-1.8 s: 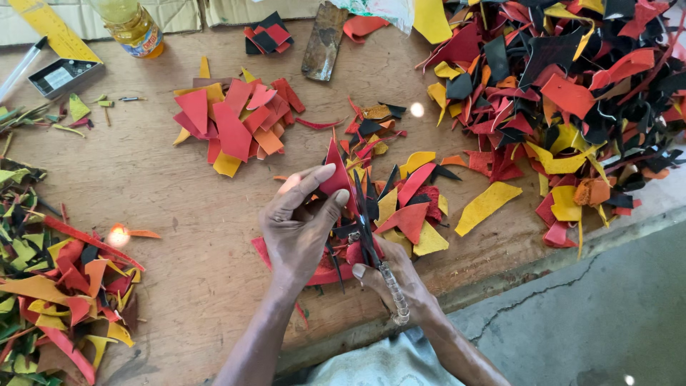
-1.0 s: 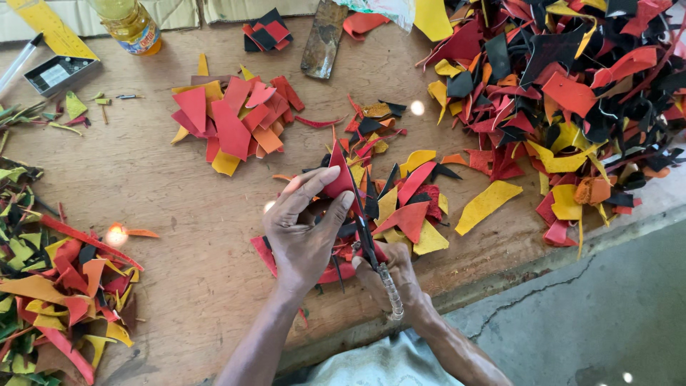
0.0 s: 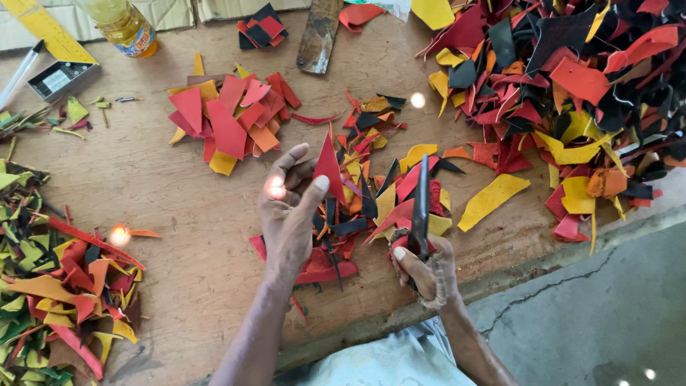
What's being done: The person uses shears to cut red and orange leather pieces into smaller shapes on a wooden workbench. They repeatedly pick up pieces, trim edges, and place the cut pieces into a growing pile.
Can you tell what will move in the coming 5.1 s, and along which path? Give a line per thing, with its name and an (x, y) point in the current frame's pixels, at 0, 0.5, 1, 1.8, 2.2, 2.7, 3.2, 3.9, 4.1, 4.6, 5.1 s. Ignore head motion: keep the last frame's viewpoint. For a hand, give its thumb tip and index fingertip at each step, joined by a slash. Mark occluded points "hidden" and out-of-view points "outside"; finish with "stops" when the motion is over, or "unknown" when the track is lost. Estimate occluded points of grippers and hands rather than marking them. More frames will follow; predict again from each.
metal shears with wrapped handles: (419, 229) (427, 234) (460, 232) (460, 232) (468, 234) (471, 234) (464, 236) (421, 235) (402, 233) (412, 228) (413, 228)
red triangular leather piece: (329, 172) (280, 122) (242, 83) (198, 81) stops
orange-red leather piece with pointed tail: (401, 216) (401, 216) (401, 216) (401, 216) (401, 216) (401, 216) (401, 223) (353, 186) (336, 173) (316, 183) (325, 179)
small pile of cut leather pieces: (229, 116) (229, 116) (229, 104) (212, 83) stops
left hand: (318, 178)/(305, 149) (274, 164)/(269, 140) (269, 130)/(265, 90) (305, 139)/(300, 95) (367, 194)/(365, 183) (407, 209)/(406, 176) (391, 234)/(394, 224) (349, 206)/(349, 185) (324, 181)/(293, 142) (338, 192)/(327, 176) (293, 165)/(329, 166)
right hand: (397, 249)/(398, 256) (403, 254)/(403, 259) (435, 245)/(430, 242) (435, 244)/(431, 249) (445, 247)/(439, 250) (446, 248)/(440, 249) (441, 251)/(437, 252) (404, 261)/(405, 262) (385, 255)/(391, 258) (390, 243)/(389, 246) (395, 247)/(394, 252)

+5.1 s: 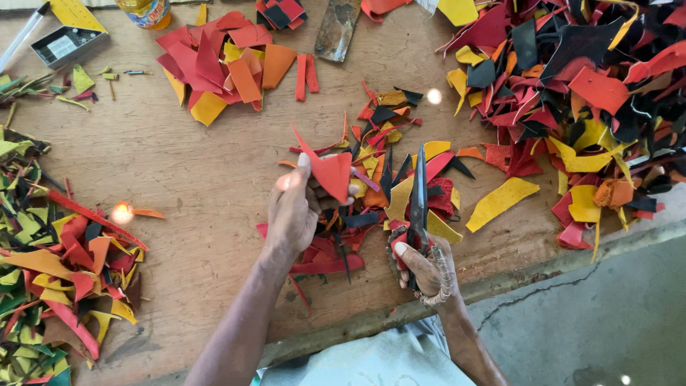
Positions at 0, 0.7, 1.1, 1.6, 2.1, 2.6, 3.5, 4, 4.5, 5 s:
metal shears with wrapped handles: (418, 227) (420, 227) (420, 227) (413, 229) (376, 237) (369, 232) (370, 229) (372, 226) (375, 223) (379, 219)
orange-red leather piece with pointed tail: (332, 173) (334, 169) (335, 168) (333, 166) (328, 158) (330, 158) (334, 158) (342, 165) (347, 172) (355, 176)
left hand: (301, 156)/(337, 159) (290, 152)/(342, 156) (292, 152)/(344, 158) (341, 180)/(343, 163) (334, 181)/(264, 116) (337, 179)/(320, 148) (339, 180)/(319, 150) (347, 186)/(333, 151) (355, 191)/(343, 159) (361, 199)/(351, 163)
right hand: (398, 245)/(397, 250) (396, 239)/(394, 245) (396, 239)/(395, 243) (390, 252)/(390, 251) (360, 264)/(359, 257) (351, 260)/(359, 257) (358, 248)/(364, 259) (354, 246)/(360, 253) (359, 243)/(361, 253) (358, 236)/(360, 240)

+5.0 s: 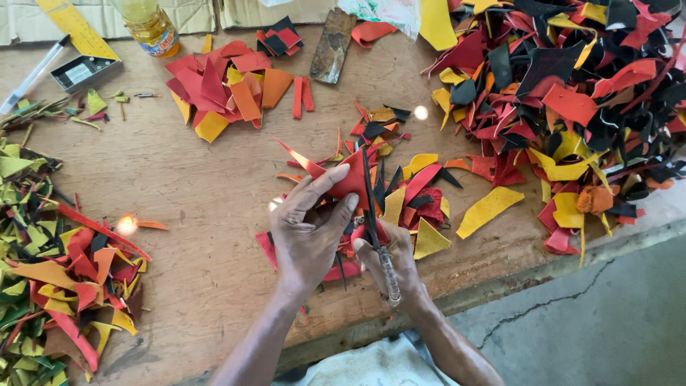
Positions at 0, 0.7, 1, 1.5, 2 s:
metal shears with wrapped handles: (373, 223) (383, 215) (394, 212) (394, 245) (387, 235)
orange-red leather piece with pointed tail: (348, 178) (360, 190) (360, 190) (338, 185) (359, 202)
left hand: (355, 200)/(345, 167) (366, 211)/(360, 181) (364, 212)/(323, 156) (347, 198)/(342, 170) (364, 210)/(360, 199)
right hand: (353, 240)/(356, 244) (360, 232)/(363, 235) (373, 231)/(380, 245) (380, 273)/(391, 264) (370, 255)/(381, 252)

